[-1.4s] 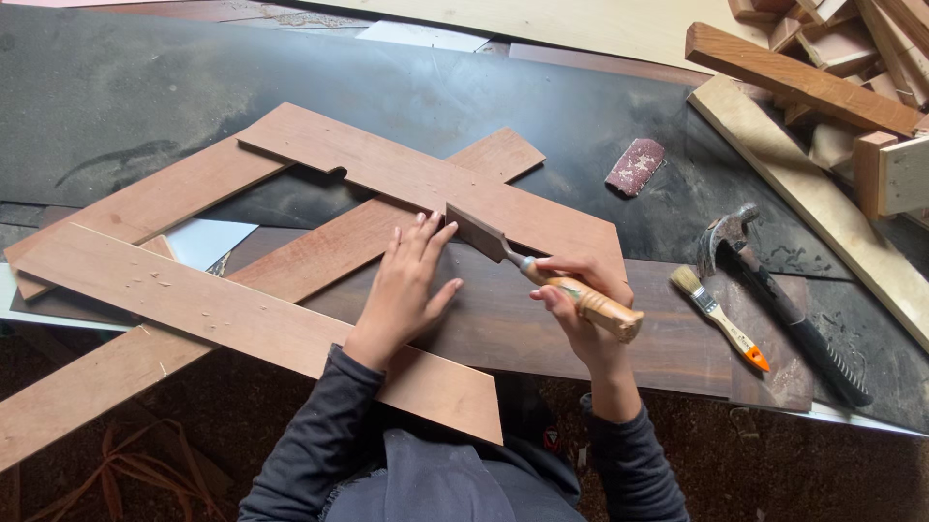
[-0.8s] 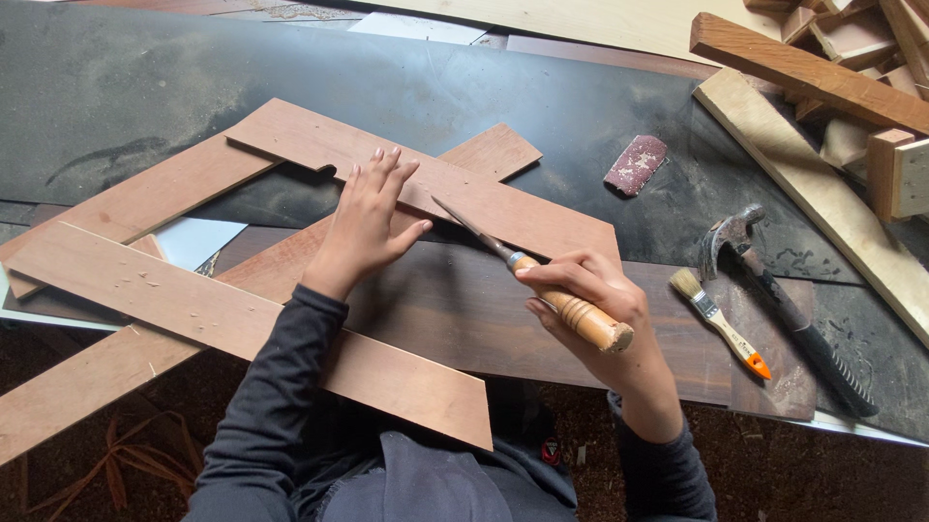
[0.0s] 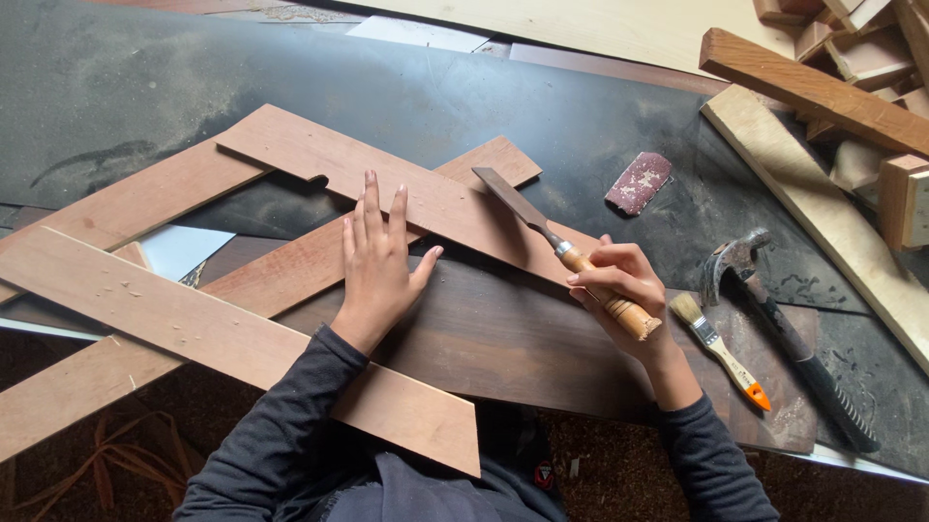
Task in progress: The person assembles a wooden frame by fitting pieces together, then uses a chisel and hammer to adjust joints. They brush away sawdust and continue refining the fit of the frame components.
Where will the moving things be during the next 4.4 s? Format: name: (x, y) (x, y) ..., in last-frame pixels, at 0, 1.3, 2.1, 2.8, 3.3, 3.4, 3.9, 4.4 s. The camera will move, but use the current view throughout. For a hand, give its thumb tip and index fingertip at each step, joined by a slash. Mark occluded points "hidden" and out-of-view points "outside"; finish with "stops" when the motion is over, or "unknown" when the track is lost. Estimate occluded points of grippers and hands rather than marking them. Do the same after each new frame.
wooden plank frame: (290, 271) (335, 266) (325, 266) (321, 269) (293, 284) (289, 283) (273, 292) (276, 289)
wooden-handled chisel: (566, 254) (675, 277) (649, 271) (644, 277) stops
left hand: (438, 251)/(399, 187) (604, 311)/(633, 249) (600, 308)/(626, 255) (567, 300)/(585, 242) (508, 283)/(514, 220) (496, 279)/(498, 216) (451, 267)/(429, 207) (447, 258)/(434, 210)
right hand: (571, 291)/(574, 279) (669, 310)/(676, 287) (657, 307)/(647, 280) (571, 304)/(610, 234) (522, 294)/(554, 219) (509, 291)/(538, 217) (480, 273)/(482, 221) (487, 283)/(488, 230)

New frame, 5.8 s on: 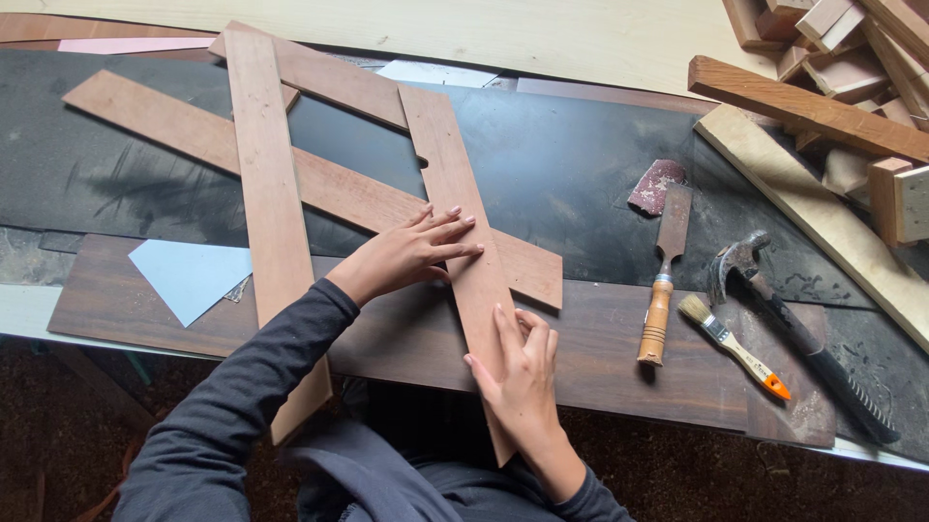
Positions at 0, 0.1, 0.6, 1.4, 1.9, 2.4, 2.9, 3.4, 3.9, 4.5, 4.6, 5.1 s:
wooden plank frame: (356, 197) (357, 192) (345, 185) (340, 192) (343, 198) (383, 180) (443, 169) (463, 167) (463, 174) (452, 185) (452, 187) (457, 178)
left hand: (444, 285)/(485, 247) (440, 284)/(481, 248) (410, 286)/(438, 231) (442, 340)/(409, 282) (447, 348)/(424, 285) (464, 358)/(467, 302) (481, 355)/(487, 309) (474, 350)/(484, 292) (452, 402)/(439, 327) (470, 392)/(465, 332) (472, 388)/(468, 329) (466, 377)/(467, 322)
right hand: (469, 359)/(502, 307) (462, 363)/(494, 310) (439, 371)/(457, 316) (454, 335)/(461, 272) (456, 333)/(466, 264) (476, 340)/(490, 285) (496, 340)/(521, 302) (488, 338)/(523, 303) (492, 336)/(526, 299) (477, 361)/(510, 317) (476, 365)/(512, 318) (491, 368)/(514, 324)

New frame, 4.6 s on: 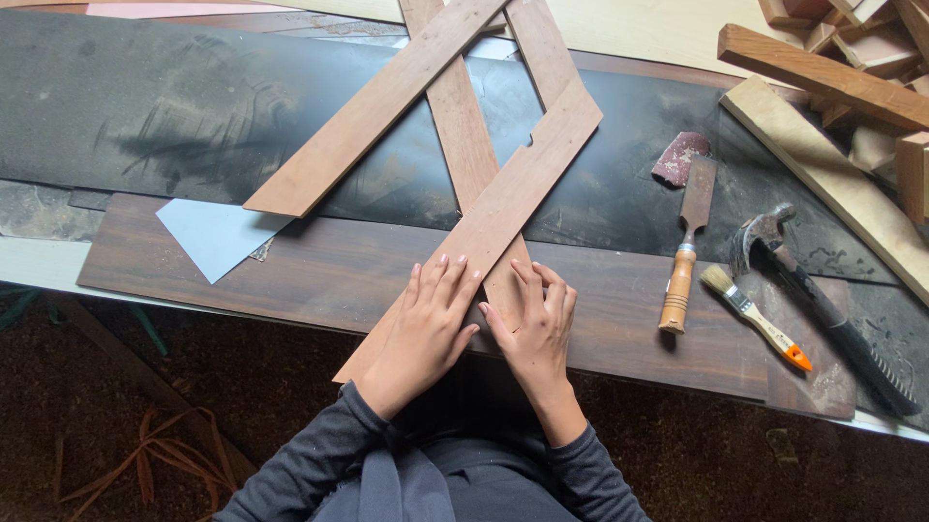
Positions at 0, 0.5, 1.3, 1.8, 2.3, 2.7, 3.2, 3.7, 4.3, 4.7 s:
wooden plank frame: (466, 138) (471, 130) (464, 132) (456, 138) (458, 133) (477, 124) (492, 131) stops
paintbrush with orange-tipped handle: (755, 316) (755, 316) (755, 316) (755, 316) (755, 316) (755, 316) (755, 316) (755, 316) (745, 311) (731, 304)
left hand: (477, 327)/(476, 269) (472, 317)/(475, 265) (484, 284)/(491, 240) (476, 284)/(485, 240) (526, 302)/(539, 260) (561, 326)/(581, 284) (606, 348)/(626, 304) (710, 318)/(719, 272) (714, 322)/(720, 278) (703, 326)/(706, 277)
right hand: (482, 307)/(519, 262) (496, 310)/(520, 269) (522, 286)/(519, 272) (703, 299)/(718, 278) (695, 309)/(713, 290) (678, 301)/(693, 279) (694, 305)/(713, 276) (732, 304)/(751, 275) (767, 317)/(774, 302) (756, 308)/(760, 300)

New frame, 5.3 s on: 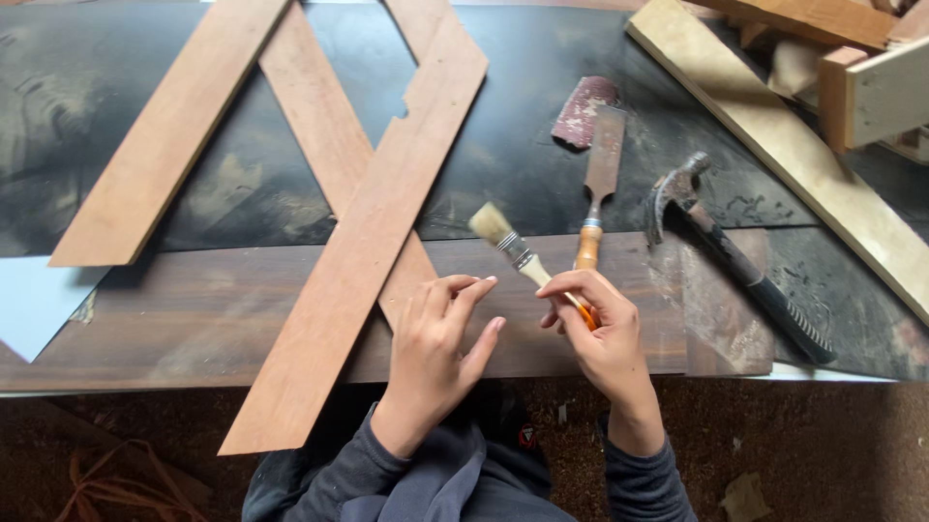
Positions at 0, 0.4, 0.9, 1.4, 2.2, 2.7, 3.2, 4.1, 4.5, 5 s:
wooden plank frame: (319, 113) (296, 134) (281, 129) (273, 130) (274, 125) stops
paintbrush with orange-tipped handle: (534, 268) (471, 284) (474, 243) (457, 251) (466, 237) (450, 256) (467, 273) (478, 230) (461, 272) (454, 276)
left hand: (495, 323)/(488, 281) (400, 341)/(373, 290) (381, 336)/(354, 286) (381, 338)/(351, 284) (382, 339)/(354, 286) (385, 340)/(356, 287) (386, 339)/(357, 286) (387, 340)/(359, 290) stops
right hand: (555, 300)/(542, 285) (450, 320)/(447, 284) (433, 247)/(438, 232) (422, 233)/(427, 228) (436, 227)/(438, 222) (427, 229)/(426, 230) (436, 238)/(432, 243) (435, 239)/(442, 232) (423, 237)/(420, 238) (414, 245)/(412, 245)

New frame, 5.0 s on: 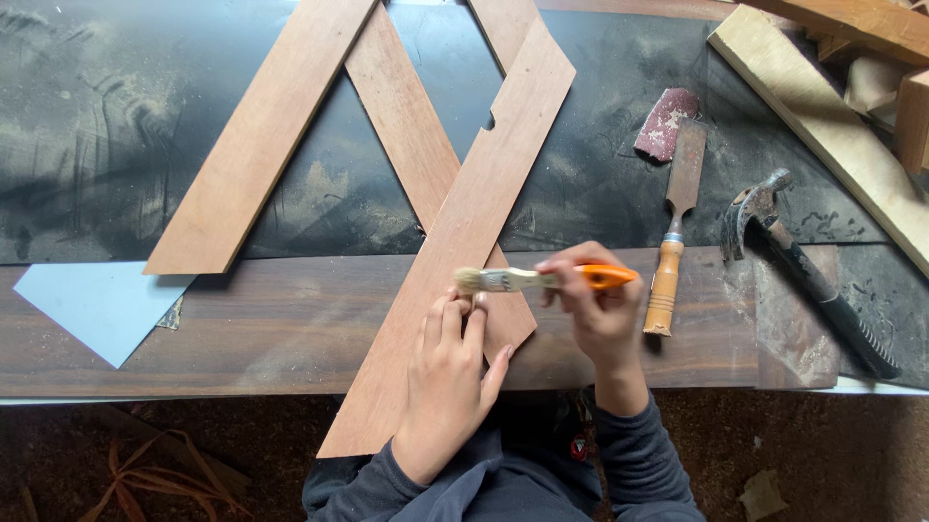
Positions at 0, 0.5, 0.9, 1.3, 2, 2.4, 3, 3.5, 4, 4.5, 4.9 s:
paintbrush with orange-tipped handle: (544, 278) (565, 232) (541, 274) (548, 230) (546, 227) (512, 260) (627, 215) (621, 275) (707, 268) (714, 273) (705, 268)
left hand: (505, 350)/(476, 298) (505, 349)/(477, 294) (507, 346)/(459, 287) (496, 355)/(456, 296) (499, 357)/(456, 296) (497, 355)/(455, 296) (495, 354)/(456, 296) (583, 362)/(562, 300) (656, 361)/(653, 308) (694, 348)/(708, 283) (710, 351)/(725, 291)
right hand: (552, 258)/(541, 256) (562, 255)/(556, 245) (558, 256)/(543, 259) (550, 244)/(547, 236) (546, 232)/(531, 227) (536, 241)/(522, 239) (635, 238)/(631, 223) (659, 296)/(647, 279) (758, 299)/(747, 279) (721, 310)/(743, 282) (709, 307)/(733, 266)

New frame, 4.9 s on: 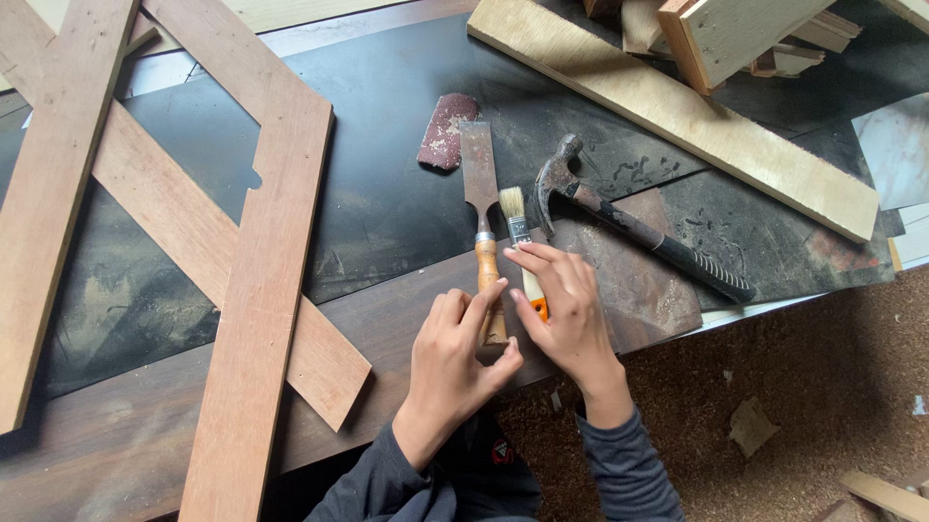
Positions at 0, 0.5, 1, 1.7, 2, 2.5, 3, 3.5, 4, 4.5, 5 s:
wooden-handled chisel: (485, 233) (487, 264) (431, 359) (367, 435) (383, 435) (388, 431) (398, 419) (393, 421) (396, 419) (392, 412) (385, 413)
left hand: (511, 342)/(499, 280) (504, 397)/(509, 338) (472, 511)/(490, 496) outside (258, 416)/(216, 375) (255, 391)/(225, 340) (288, 371)/(248, 311) (299, 369)/(265, 305) (300, 368)/(253, 298) (298, 367)/(242, 295) (301, 366)/(242, 296)
right hand: (510, 297)/(510, 251) (454, 298)/(476, 261) (393, 368)/(427, 347) (352, 458)/(341, 427) (343, 470)/(353, 443) (356, 458)/(348, 437) (378, 448)/(368, 431) (377, 448)/(369, 432) (378, 436)/(367, 422) stops

